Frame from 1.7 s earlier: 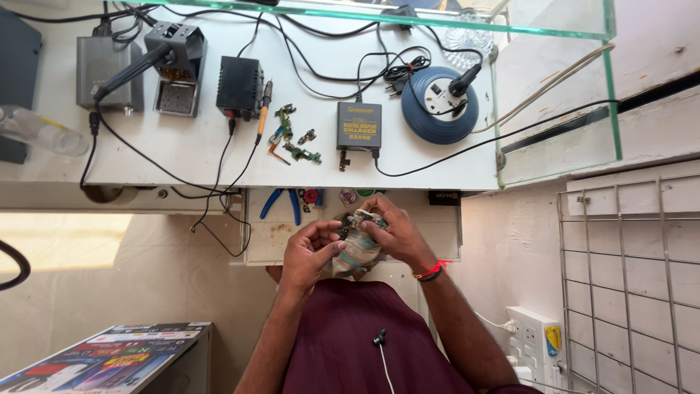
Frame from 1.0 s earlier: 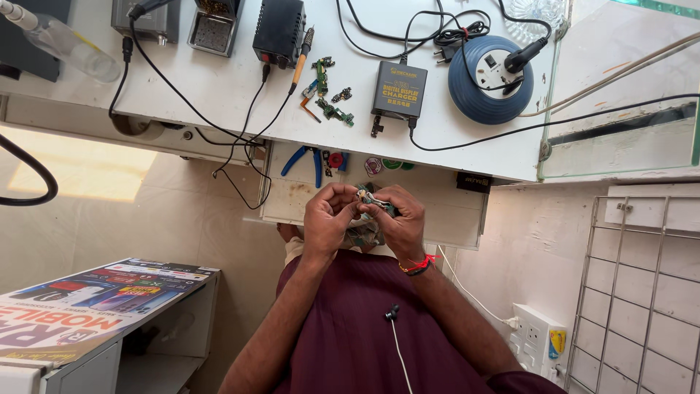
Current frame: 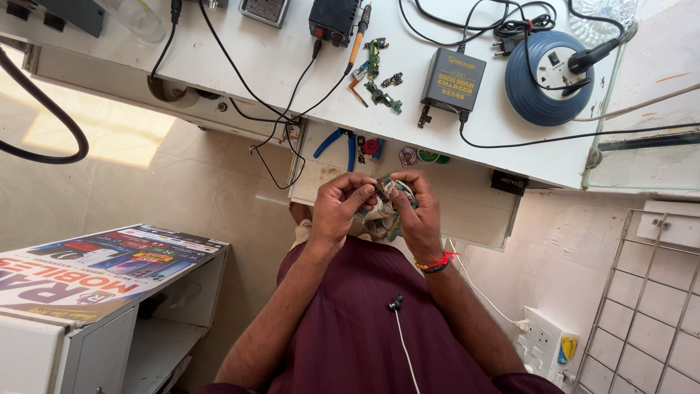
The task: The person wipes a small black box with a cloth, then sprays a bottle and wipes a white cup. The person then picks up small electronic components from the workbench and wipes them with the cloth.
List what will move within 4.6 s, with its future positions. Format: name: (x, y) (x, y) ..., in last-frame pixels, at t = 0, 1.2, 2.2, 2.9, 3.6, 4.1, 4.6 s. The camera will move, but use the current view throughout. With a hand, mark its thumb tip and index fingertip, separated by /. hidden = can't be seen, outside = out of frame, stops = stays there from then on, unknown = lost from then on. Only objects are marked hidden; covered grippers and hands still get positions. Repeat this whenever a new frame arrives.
striped cloth: (385, 212) (388, 200) (380, 212) (372, 209) (381, 207) (374, 206) (370, 203)
small dark circuit board: (380, 192) (380, 193) (373, 191) (368, 192) (376, 201) (368, 179) (361, 177)
left hand: (371, 188)/(374, 184) (374, 196)/(378, 183) (363, 196)/(369, 183) (362, 195)/(366, 183) (372, 204)/(380, 195) (363, 180)/(368, 167) (357, 174)/(359, 160)
right hand: (393, 189)/(392, 180) (407, 173)/(408, 170) (379, 197)/(382, 184) (369, 198)/(382, 168) (381, 197)/(387, 194) (377, 185)/(378, 178) (364, 192)/(368, 190)

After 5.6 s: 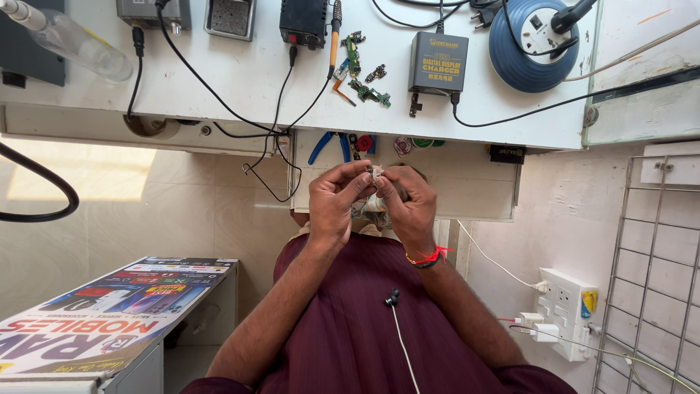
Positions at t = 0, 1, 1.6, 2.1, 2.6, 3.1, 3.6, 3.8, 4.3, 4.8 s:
striped cloth: (374, 202) (361, 208) (398, 206) (402, 208) (391, 204) (390, 204) (382, 205) (383, 204) (388, 211) (391, 210)
small dark circuit board: (371, 173) (362, 173) (392, 181) (396, 184) (386, 177) (384, 170) (385, 175) (383, 175) (377, 180) (384, 180)
left hand: (366, 178)/(367, 165) (361, 181)/(364, 165) (381, 181)/(385, 169) (390, 186)/(392, 173) (377, 176)/(378, 166) (380, 176)/(380, 165) (380, 176)/(381, 167) (376, 176)/(377, 167) (372, 173)/(375, 166) (375, 181)/(377, 168)
right hand: (379, 179)/(379, 173) (363, 189)/(365, 171) (408, 183)/(404, 174) (410, 187)/(412, 181) (396, 171)/(394, 164) (390, 170)/(393, 161) (394, 171)/(414, 166) (390, 172)/(409, 168) (382, 193)/(403, 190) (395, 184)/(412, 190)

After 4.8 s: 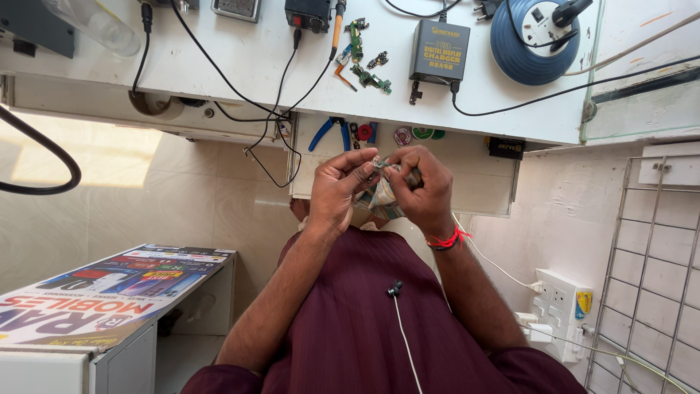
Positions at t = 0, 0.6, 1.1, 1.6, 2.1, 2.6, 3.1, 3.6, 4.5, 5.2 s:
striped cloth: (383, 195) (386, 193) (386, 194) (389, 190) (398, 181) (393, 192) (389, 192) (390, 194) (384, 190) (376, 188)
small dark circuit board: (377, 165) (374, 172) (380, 183) (382, 183) (382, 185) (389, 172) (385, 171) (394, 176) (384, 172) (371, 171)
left hand: (368, 166)/(372, 154) (369, 167)/(363, 162) (375, 172)/(363, 170) (377, 173)/(367, 172) (379, 176)/(369, 173) (392, 183)/(388, 158) (386, 177)/(380, 159) (387, 183)/(382, 170) (374, 171)/(374, 165) (370, 160)/(372, 161)
right hand: (388, 169)/(405, 175) (394, 167)/(408, 170) (391, 191)/(399, 191) (399, 170)/(407, 172) (411, 165)/(421, 167) (396, 170)/(398, 158) (395, 173)/(393, 160) (401, 173)/(397, 167) (391, 172)/(385, 169) (383, 185)/(376, 178)

